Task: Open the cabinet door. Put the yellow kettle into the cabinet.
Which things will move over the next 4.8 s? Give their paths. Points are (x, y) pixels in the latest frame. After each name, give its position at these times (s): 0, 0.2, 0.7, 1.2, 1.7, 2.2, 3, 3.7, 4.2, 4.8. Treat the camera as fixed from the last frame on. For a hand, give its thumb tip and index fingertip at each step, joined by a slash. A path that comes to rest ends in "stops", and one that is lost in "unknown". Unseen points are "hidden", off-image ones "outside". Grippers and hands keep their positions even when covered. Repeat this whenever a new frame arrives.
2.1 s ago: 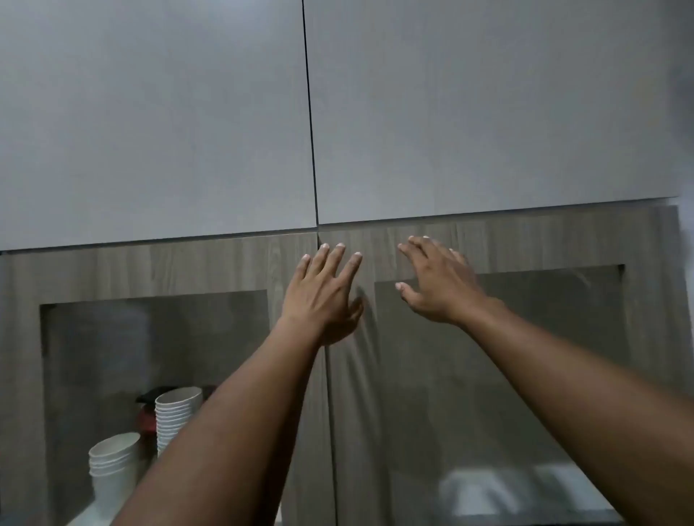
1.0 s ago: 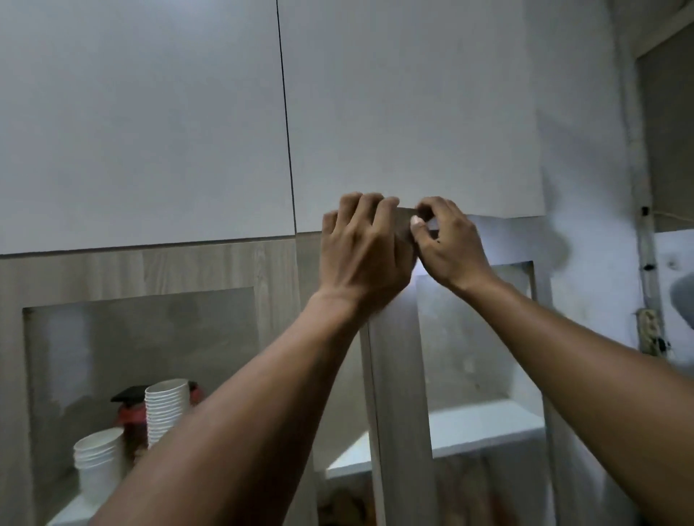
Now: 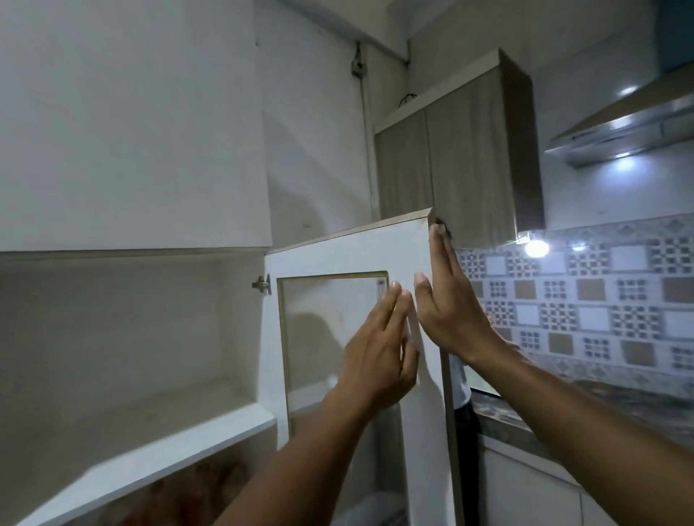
yellow plastic kettle: hidden hidden hidden hidden hidden hidden hidden hidden outside (160, 417)
transparent kettle with green lid: hidden hidden hidden hidden hidden hidden hidden hidden outside (78, 447)
left hand: (414, 333)/(407, 286) (442, 362)/(433, 317) (477, 416)/(467, 368) (437, 413)/(429, 364) outside unknown
right hand: (415, 273)/(435, 225) (443, 308)/(461, 258) (469, 344)/(478, 304) (439, 351)/(443, 317) (11, 519)/(45, 474) unknown

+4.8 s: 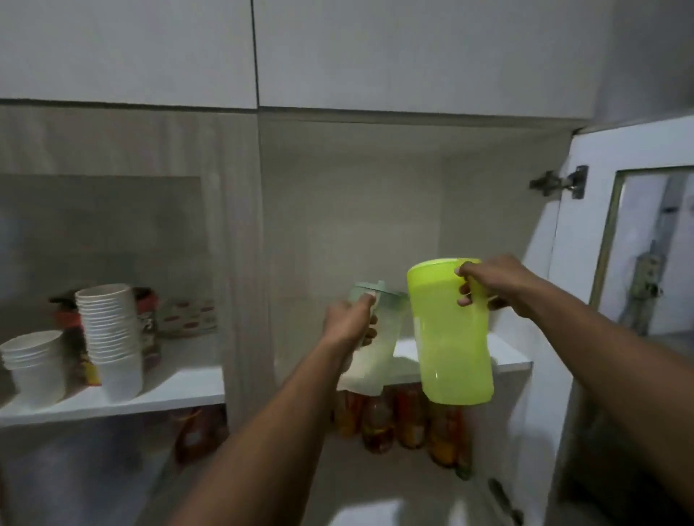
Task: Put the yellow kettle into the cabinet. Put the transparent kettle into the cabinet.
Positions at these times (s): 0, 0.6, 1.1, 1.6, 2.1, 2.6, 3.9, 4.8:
yellow plastic kettle: (450, 331) (459, 274) (433, 267) stops
transparent kettle with green lid: (372, 337) (408, 280) (401, 271) stops
left hand: (371, 296)/(374, 315) (416, 275)/(415, 282) (407, 264)/(405, 270) (413, 259)/(397, 272) (390, 289)/(373, 293) (215, 372)/(210, 388) outside outside
right hand: (458, 272)/(460, 279) (473, 256)/(470, 263) (441, 251)/(446, 258) (440, 256)/(454, 256) (409, 278)/(409, 273) (232, 349)/(229, 352) outside outside

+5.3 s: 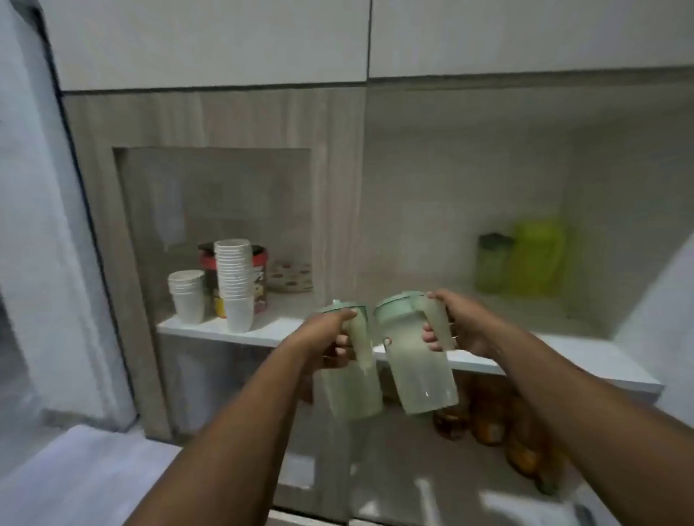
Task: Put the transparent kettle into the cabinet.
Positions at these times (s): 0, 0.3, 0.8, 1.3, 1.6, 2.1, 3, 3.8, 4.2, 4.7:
transparent kettle with green lid: (415, 352) (519, 297) (487, 264) (464, 258) stops
transparent kettle with green lid: (349, 361) (461, 307) (445, 268) (430, 257) stops
left hand: (351, 314)/(345, 328) (463, 276)/(463, 291) (453, 265)/(452, 270) (434, 252)/(434, 256) (433, 244)/(430, 257) (435, 270)/(438, 275) outside outside outside outside
right hand: (427, 296)/(423, 319) (546, 246)/(532, 268) (505, 260)/(496, 259) (469, 252)/(465, 254) (471, 243)/(468, 258) (462, 274)/(462, 276) outside outside outside (10, 496)/outside

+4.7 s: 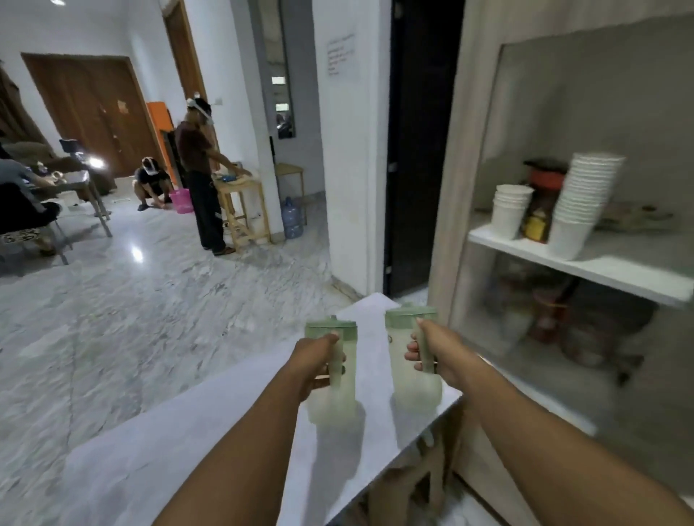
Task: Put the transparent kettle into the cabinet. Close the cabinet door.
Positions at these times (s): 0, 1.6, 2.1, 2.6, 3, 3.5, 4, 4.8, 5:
transparent kettle with green lid: (413, 358) outside outside outside outside stops
transparent kettle with green lid: (331, 372) hidden outside stops
right hand: (417, 320)/(409, 337) outside outside outside outside outside unknown

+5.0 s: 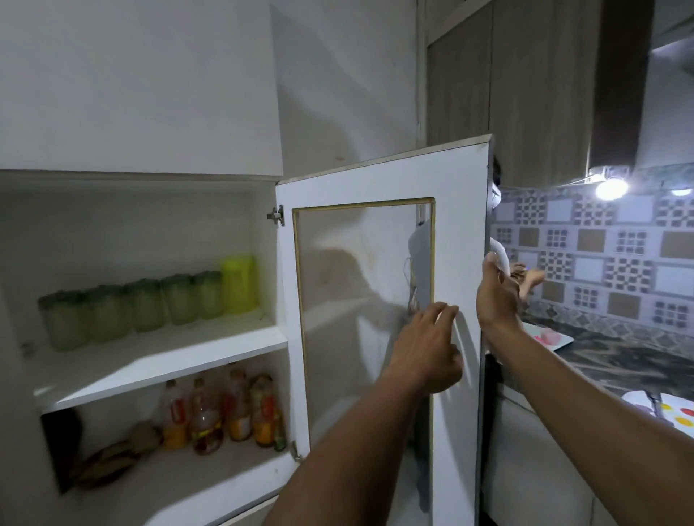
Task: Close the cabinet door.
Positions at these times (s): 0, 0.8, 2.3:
wood-framed glass cabinet door: (374, 363) (309, 343) (232, 340)
left hand: (457, 348)/(454, 302) (316, 341)/(294, 318) (1, 361)/outside
right hand: (493, 252)/(473, 259) (308, 292)/(305, 304) (47, 353)/(33, 318)

